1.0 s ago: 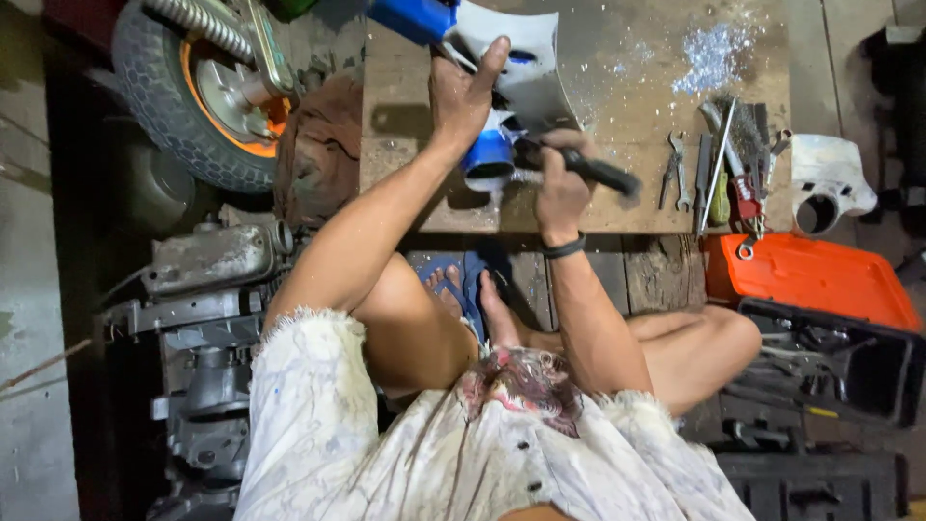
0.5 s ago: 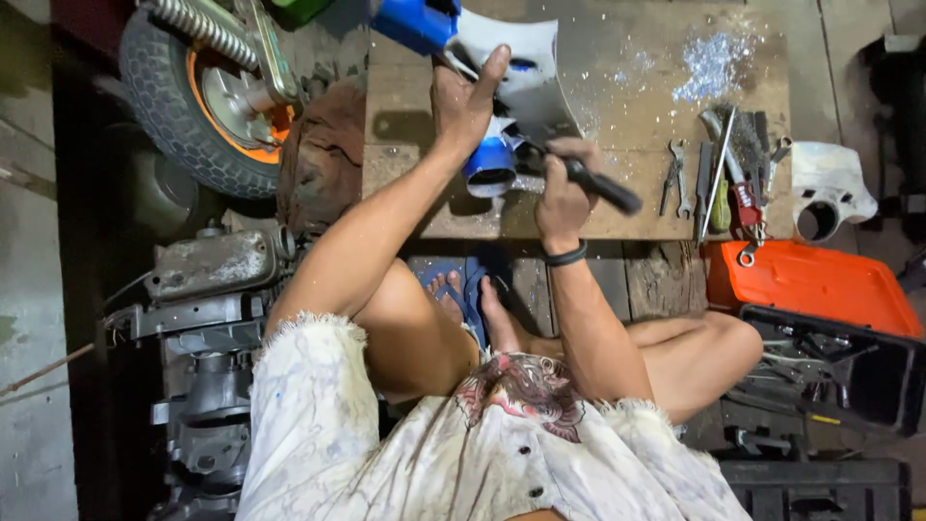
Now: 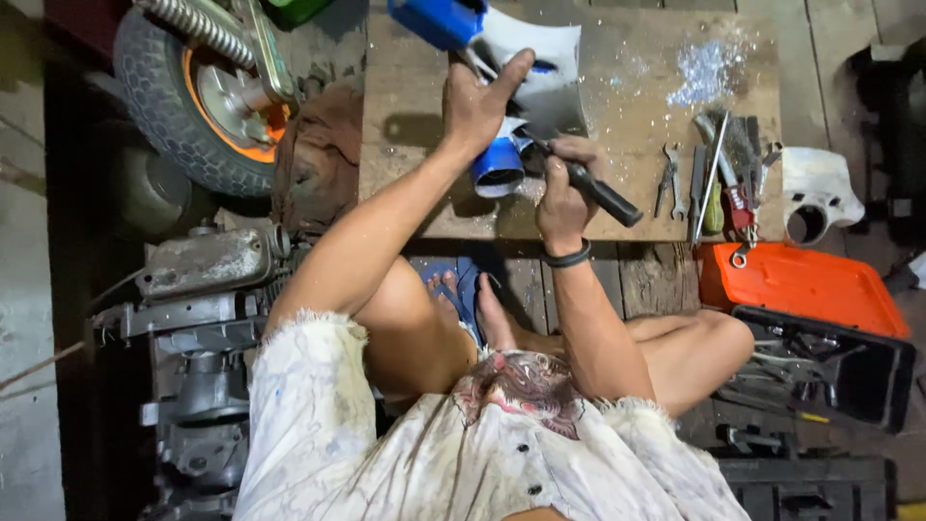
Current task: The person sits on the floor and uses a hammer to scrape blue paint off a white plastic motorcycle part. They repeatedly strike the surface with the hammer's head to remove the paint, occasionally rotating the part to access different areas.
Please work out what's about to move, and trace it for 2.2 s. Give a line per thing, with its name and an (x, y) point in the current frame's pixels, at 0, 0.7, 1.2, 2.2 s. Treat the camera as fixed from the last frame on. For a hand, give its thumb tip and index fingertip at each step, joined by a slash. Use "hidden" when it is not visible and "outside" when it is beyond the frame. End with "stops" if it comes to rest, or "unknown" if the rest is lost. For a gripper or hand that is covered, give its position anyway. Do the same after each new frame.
blue and white plastic motorcycle part: (528, 88) (543, 86) (546, 85) (555, 82)
black-handled scraping tool: (584, 181) (587, 179) (598, 182) (602, 171)
left hand: (524, 57)/(500, 55) (541, 57)/(495, 77) (546, 53)/(508, 65) (553, 52)/(512, 80)
right hand: (552, 156)/(553, 150) (556, 156)/(554, 154) (561, 151)/(564, 149) (573, 151)/(573, 150)

